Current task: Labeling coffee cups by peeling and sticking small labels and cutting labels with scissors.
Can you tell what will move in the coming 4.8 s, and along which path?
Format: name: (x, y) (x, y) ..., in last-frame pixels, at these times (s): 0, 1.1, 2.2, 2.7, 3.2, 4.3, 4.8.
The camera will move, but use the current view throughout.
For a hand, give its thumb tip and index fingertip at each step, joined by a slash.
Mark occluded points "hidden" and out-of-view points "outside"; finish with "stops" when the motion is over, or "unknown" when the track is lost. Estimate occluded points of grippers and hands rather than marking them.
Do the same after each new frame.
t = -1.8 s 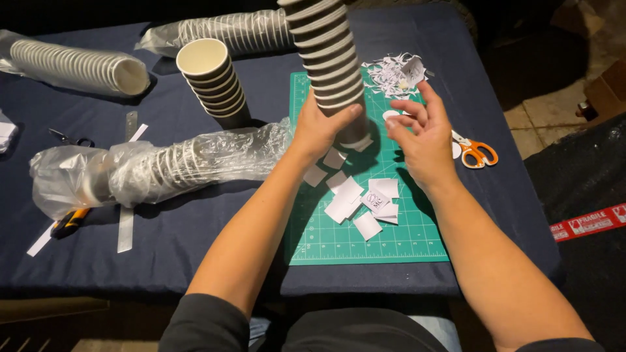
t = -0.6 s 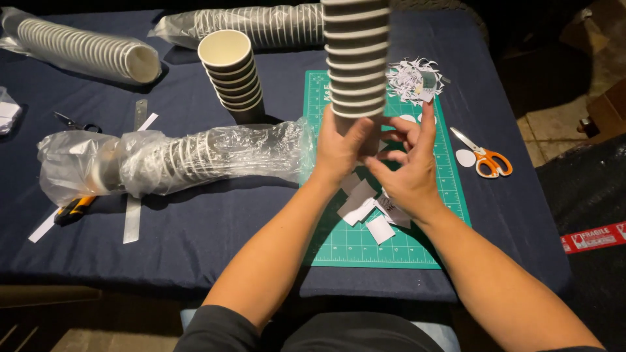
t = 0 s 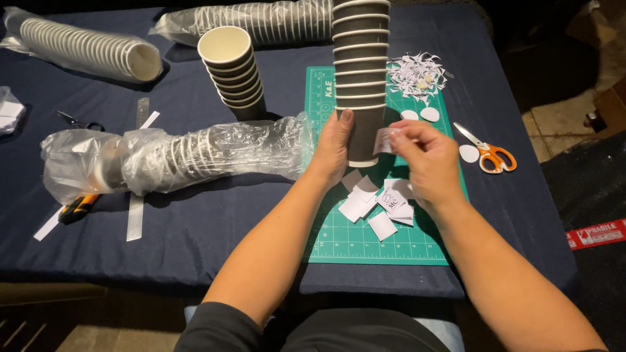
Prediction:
tall stack of black paper cups: (361, 78) (369, 81) (385, 86) (375, 86) (410, 101) (339, 85) (340, 88)
white printed logo label: (385, 141) (379, 141) (384, 148) (375, 144) (397, 163) hidden (346, 117)
blank white paper square: (398, 187) (398, 187) (398, 187) (398, 187) (398, 187) (400, 168) (408, 169)
left hand: (356, 103)/(369, 108) (355, 108)/(373, 111) (366, 116)/(382, 114) (357, 105)/(387, 116) (386, 130)/(396, 141) (354, 112)/(323, 74) (378, 200)/(367, 173)
right hand: (389, 135)/(392, 137) (380, 133)/(398, 120) (366, 164)/(385, 117) (372, 149)/(380, 117) (398, 127)/(407, 102) (405, 161)/(413, 174) (418, 164)/(422, 170)

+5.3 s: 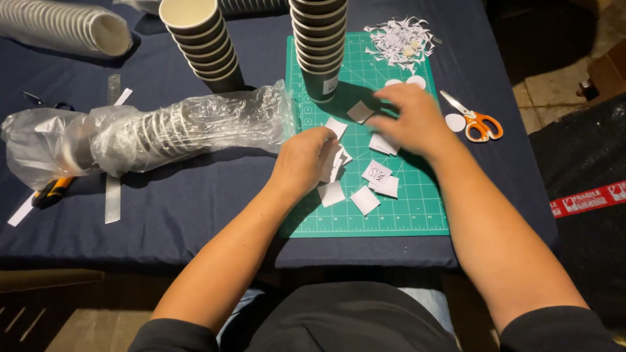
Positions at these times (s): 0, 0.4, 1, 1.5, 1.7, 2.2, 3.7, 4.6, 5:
open plastic sleeve of cups: (147, 134) (147, 134) (147, 134) (147, 134) (147, 134) (147, 134) (147, 134) (139, 137) (117, 135)
white printed logo label: (377, 173) (377, 173) (377, 173) (378, 167) (366, 149) (378, 127) (389, 103) (385, 107) (382, 107)
blank white paper square: (360, 111) (374, 103) (413, 85) (408, 108) (398, 118) (381, 138) (400, 119) stops
left hand: (332, 143)/(333, 139) (318, 143)/(325, 133) (364, 170)/(358, 159) (368, 162)/(359, 168) (360, 143)/(361, 145) (357, 133)/(360, 135) (293, 137)/(293, 131) (206, 119)/(210, 125) (112, 131)/(119, 133)
right hand: (371, 122)/(375, 96) (383, 100)/(380, 97) (427, 79)/(422, 79) (424, 91)/(420, 85) (395, 109)/(390, 101) (375, 123)/(375, 113) (395, 97)/(396, 88) (388, 98)/(390, 97) (386, 99)/(387, 98)

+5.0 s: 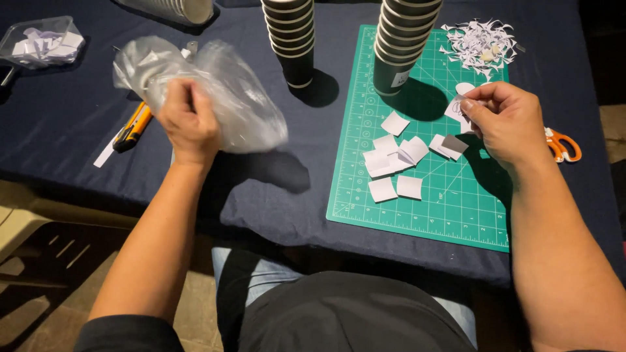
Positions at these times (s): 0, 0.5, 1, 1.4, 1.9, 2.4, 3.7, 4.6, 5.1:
orange-handled scissors: (555, 142) (555, 142) (555, 142) (555, 142) (555, 142) (548, 132) (436, 151) stops
white printed logo label: (457, 109) (458, 108) (454, 104) (442, 112) (422, 103) (416, 100) (435, 124) stops
left hand: (195, 91)/(200, 94) (219, 98)/(216, 113) (387, 115)/(385, 111) (440, 108)/(441, 109) (421, 100)/(419, 107) (417, 100)/(423, 82) (445, 115)/(445, 116) (447, 122)/(445, 124) (448, 121)/(447, 125)
right hand: (460, 102)/(462, 101) (462, 101)/(467, 100) (455, 107)/(463, 95) (448, 111)/(450, 102) (534, 93)/(535, 86) (553, 149)/(560, 138) (427, 168)/(430, 163) (427, 164)/(430, 161) (427, 162)/(429, 160)

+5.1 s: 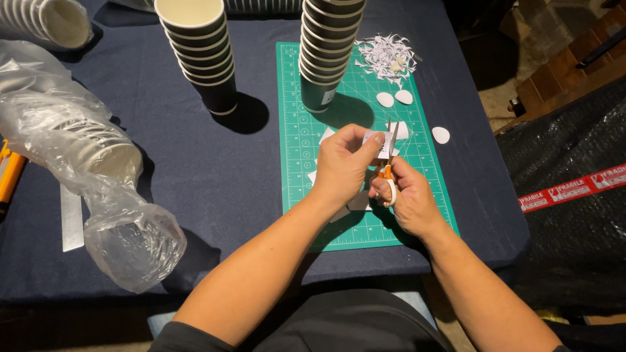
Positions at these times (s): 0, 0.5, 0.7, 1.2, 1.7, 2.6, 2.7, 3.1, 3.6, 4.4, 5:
left hand: (384, 137)/(382, 140) (384, 137)/(382, 140) (383, 137)/(381, 139) (384, 138)/(382, 141) (384, 141)/(383, 142) (388, 141)/(385, 143) (385, 139)/(384, 144) (382, 143)/(383, 146) (380, 144)/(383, 147) (381, 143)/(382, 151) (380, 147)/(381, 154)

